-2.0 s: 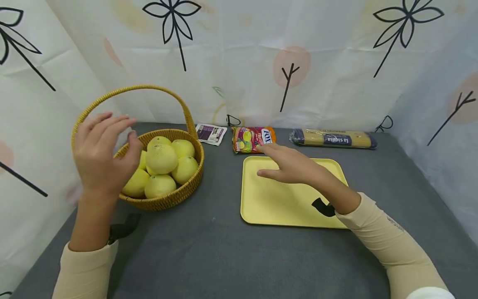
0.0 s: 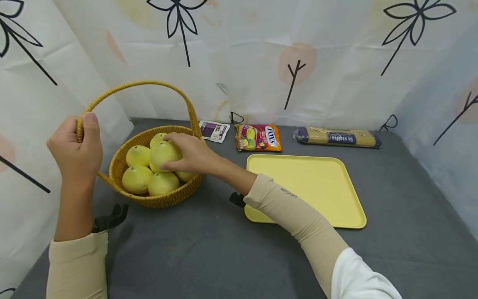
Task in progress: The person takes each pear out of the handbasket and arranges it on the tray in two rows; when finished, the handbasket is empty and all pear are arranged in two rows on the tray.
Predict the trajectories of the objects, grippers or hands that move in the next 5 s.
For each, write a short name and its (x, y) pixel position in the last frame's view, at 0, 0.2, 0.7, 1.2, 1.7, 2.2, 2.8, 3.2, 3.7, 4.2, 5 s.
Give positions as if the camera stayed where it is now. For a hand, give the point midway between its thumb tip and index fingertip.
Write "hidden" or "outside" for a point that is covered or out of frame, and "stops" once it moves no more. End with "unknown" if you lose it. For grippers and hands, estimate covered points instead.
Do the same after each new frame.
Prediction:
yellow-green pear: (167, 155) (167, 158) (187, 163) (231, 171) (257, 154) stops
yellow-green pear: (187, 171) (187, 171) (187, 171) (187, 171) (187, 171) (187, 171) (187, 171) (187, 171) (187, 171) (186, 166) (186, 160)
right hand: (159, 153) (161, 154) (182, 158) (226, 169) (256, 152) (256, 153) (249, 148) (225, 147) (189, 158) (185, 167) (182, 157)

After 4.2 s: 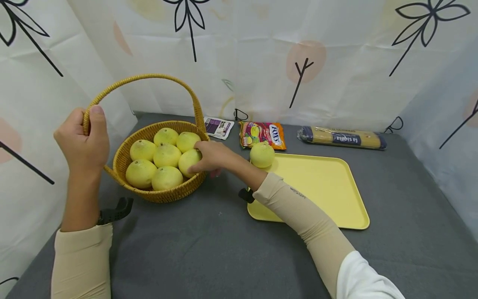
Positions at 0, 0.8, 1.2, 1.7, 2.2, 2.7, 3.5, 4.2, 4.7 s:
yellow-green pear: (191, 163) (191, 157) (193, 148) (195, 146) (215, 138) (245, 140) (284, 141) (288, 155) (287, 156)
right hand: (189, 163) (187, 153) (188, 143) (191, 139) (212, 132) (244, 133) (283, 136) (288, 150) (286, 151)

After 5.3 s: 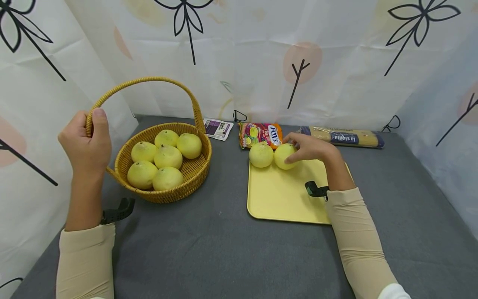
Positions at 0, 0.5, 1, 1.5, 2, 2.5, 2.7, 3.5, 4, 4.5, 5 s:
yellow-green pear: (189, 145) (189, 145) (189, 145) (189, 145) (189, 145) (188, 145) (188, 144) (185, 139) (189, 139) (198, 140) (215, 146)
right hand: (284, 153) (283, 153) (269, 138) (211, 139) (183, 142) (182, 144) (182, 145) (177, 137) (183, 136) (194, 137) (210, 142)

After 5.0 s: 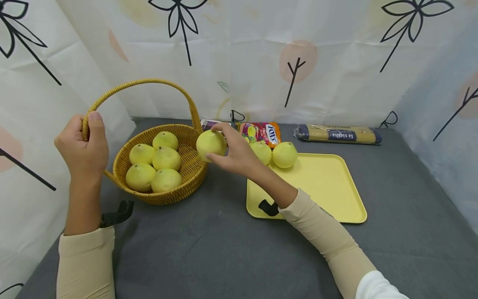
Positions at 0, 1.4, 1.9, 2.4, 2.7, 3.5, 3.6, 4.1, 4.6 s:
yellow-green pear: (211, 146) (275, 150) (288, 159) (306, 169) (310, 163) (309, 154) stops
right hand: (208, 142) (274, 148) (287, 160) (304, 165) (308, 160) (308, 150) (308, 150) (303, 151) (261, 135)

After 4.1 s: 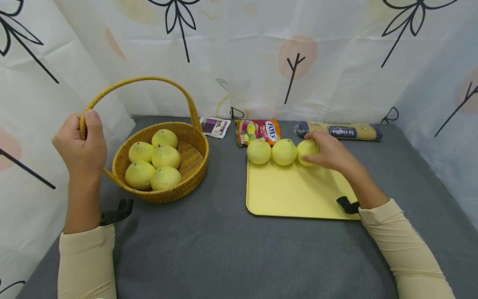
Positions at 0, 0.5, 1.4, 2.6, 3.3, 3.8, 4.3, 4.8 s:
yellow-green pear: (166, 158) (166, 158) (165, 157) (164, 150) (174, 150) (190, 153) (208, 156) (220, 157)
right hand: (303, 148) (260, 133) (160, 151) (157, 143) (172, 141) (188, 143) (205, 147) (219, 148)

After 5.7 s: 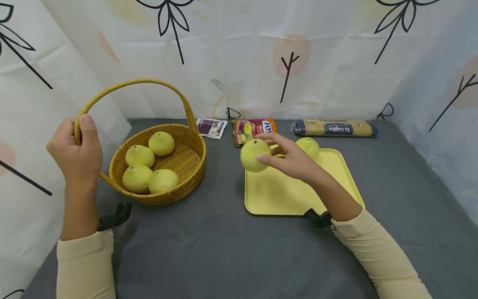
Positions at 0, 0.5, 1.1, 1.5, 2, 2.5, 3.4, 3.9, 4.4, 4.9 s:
yellow-green pear: (255, 155) (285, 147) (327, 135) (334, 144) (332, 154) stops
right hand: (257, 148) (289, 138) (334, 125) (339, 133) (338, 150) (340, 150) (315, 128) (230, 125) (166, 134) (157, 143)

